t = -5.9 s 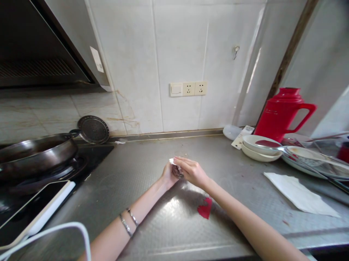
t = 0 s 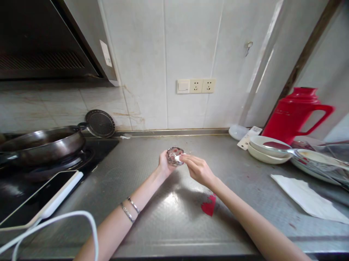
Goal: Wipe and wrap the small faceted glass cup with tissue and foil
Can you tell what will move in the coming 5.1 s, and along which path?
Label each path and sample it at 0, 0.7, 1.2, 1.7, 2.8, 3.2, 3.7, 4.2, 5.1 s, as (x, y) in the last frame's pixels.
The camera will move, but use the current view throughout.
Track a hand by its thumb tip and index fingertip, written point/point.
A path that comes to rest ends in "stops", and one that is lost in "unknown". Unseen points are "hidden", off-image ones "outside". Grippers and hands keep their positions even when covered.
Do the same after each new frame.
small faceted glass cup: (175, 156) (177, 155) (178, 158) (181, 162) (189, 158) (183, 159) (179, 163) (181, 165) (179, 166)
small white tissue wad: (178, 158) (174, 163) (195, 151) hidden (195, 154) (197, 156) (194, 153) (196, 156) (176, 159)
left hand: (171, 150)/(176, 150) (172, 152)/(176, 151) (174, 152)/(180, 152) (175, 149)/(187, 155) (194, 174)/(185, 148) (190, 169)/(181, 151) (184, 174)/(180, 154) (187, 178)/(182, 155) (184, 176)/(181, 156)
right hand: (191, 163)/(179, 160) (188, 167)/(175, 166) (198, 149)/(193, 149) (188, 153)/(193, 162) (189, 154)/(197, 159) (194, 147)/(193, 156) (193, 150)/(196, 147) (196, 152)/(192, 153) (185, 165)/(175, 161)

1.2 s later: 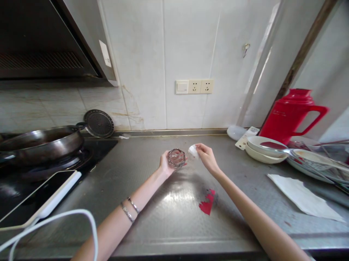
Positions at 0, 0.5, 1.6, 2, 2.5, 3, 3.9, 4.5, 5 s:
small faceted glass cup: (176, 158) (180, 161) (187, 158) (182, 158) (178, 163) stops
small white tissue wad: (193, 151) hidden (194, 154) (195, 156) (193, 153) (194, 156) (175, 159) (178, 156) (178, 154)
left hand: (172, 152)/(179, 152) (173, 149)/(186, 155) (192, 173)/(184, 148) (188, 169)/(180, 151) (183, 174)/(179, 153) (185, 177)/(181, 155) (182, 175)/(180, 155) stops
right hand: (197, 148)/(192, 149) (187, 152)/(192, 162) (188, 154)/(195, 159) (192, 147)/(192, 156) (192, 150)/(194, 147) (194, 152)/(190, 153) (183, 165)/(174, 160) (186, 162)/(177, 157) (186, 160)/(178, 156)

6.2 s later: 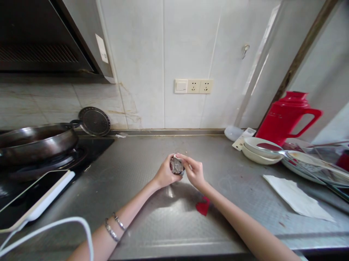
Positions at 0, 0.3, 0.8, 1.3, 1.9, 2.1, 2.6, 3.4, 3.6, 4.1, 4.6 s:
small white tissue wad: (176, 156) (181, 156) (181, 155) (174, 158) (175, 158) (179, 157) (179, 158) (174, 163) (178, 156) (181, 153) (182, 151)
left hand: (181, 177)/(178, 156) (181, 178)/(178, 157) (183, 179)/(180, 158) (184, 174)/(180, 161) (184, 175)/(179, 158) (184, 176)/(179, 158) (185, 177)/(182, 160) (185, 175)/(183, 163) (186, 174)/(182, 160) (186, 172)/(181, 160) (184, 168)/(178, 157)
right hand: (183, 161)/(176, 157) (183, 157)/(178, 157) (183, 156)/(178, 158) (179, 170)/(169, 165) (181, 167)/(172, 162) (185, 162)/(177, 157) (186, 164)/(177, 160) (181, 170)/(172, 166) (185, 161)/(177, 157) (186, 158)/(180, 154) (187, 156)/(182, 152)

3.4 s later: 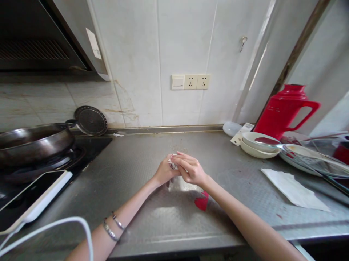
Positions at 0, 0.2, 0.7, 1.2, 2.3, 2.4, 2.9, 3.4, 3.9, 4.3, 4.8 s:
small white tissue wad: (171, 159) (176, 153) (178, 150) (180, 147) (177, 152) (175, 153) (173, 156) (176, 153) stops
left hand: (184, 172)/(181, 159) (184, 170)/(180, 156) (184, 168)/(179, 157) (182, 165)/(176, 154) (184, 170)/(180, 158) (184, 169)/(180, 158) (185, 170)/(180, 157) (185, 169)/(181, 159) (184, 168)/(180, 158) (184, 166)/(180, 158) (184, 163)/(180, 157)
right hand: (179, 166)/(170, 162) (182, 158)/(174, 154) (184, 155)/(178, 151) (185, 153)/(179, 148) (184, 158)/(176, 154) (183, 160)/(175, 156) (181, 163)/(173, 158) (183, 159)/(174, 155) stops

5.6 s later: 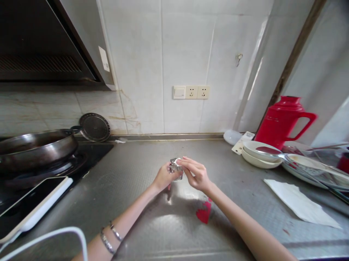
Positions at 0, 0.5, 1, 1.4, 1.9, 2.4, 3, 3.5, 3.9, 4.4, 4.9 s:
small white tissue wad: (178, 162) (178, 161) (178, 161) (177, 163) (173, 166) (175, 164) (171, 156) (174, 157) (177, 157) (174, 161) (173, 167)
left hand: (184, 171)/(180, 166) (185, 173)/(180, 165) (184, 173)/(179, 165) (184, 173)/(179, 167) (183, 175)/(179, 169) (183, 174)/(178, 168) (179, 165)/(177, 167) (183, 178)/(174, 154) (184, 179)/(176, 160) (184, 180)/(176, 162) (186, 182)/(177, 162)
right hand: (184, 169)/(176, 164) (185, 168)/(177, 164) (185, 169)/(177, 163) (185, 171)/(176, 165) (182, 176)/(171, 170) (184, 172)/(174, 166) (174, 179)/(173, 157) (175, 173)/(174, 157) (182, 161)/(175, 158) (181, 169)/(173, 163) (180, 173)/(172, 169)

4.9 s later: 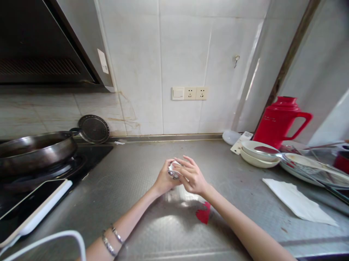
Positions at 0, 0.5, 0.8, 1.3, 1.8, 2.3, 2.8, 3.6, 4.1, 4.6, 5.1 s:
small white tissue wad: (172, 167) (172, 166) (174, 161) (179, 159) (181, 157) (181, 159) (178, 161) (173, 162) (171, 163) (170, 164) (173, 156)
left hand: (186, 182)/(177, 162) (185, 180)/(175, 161) (184, 176)/(175, 161) (183, 176)/(178, 163) (185, 176)/(179, 164) (182, 172)/(179, 168) (184, 172)/(178, 165) (184, 172)/(178, 166) (184, 173)/(178, 167) (184, 175)/(179, 168) (179, 165)/(178, 167)
right hand: (180, 173)/(171, 170) (181, 173)/(172, 168) (184, 169)/(174, 163) (185, 164)/(177, 161) (185, 162)/(177, 160) (186, 164)/(178, 160) (184, 168)/(176, 164) (182, 169)/(173, 163) (180, 169)/(170, 165) (179, 169)/(170, 166) (172, 182)/(172, 157)

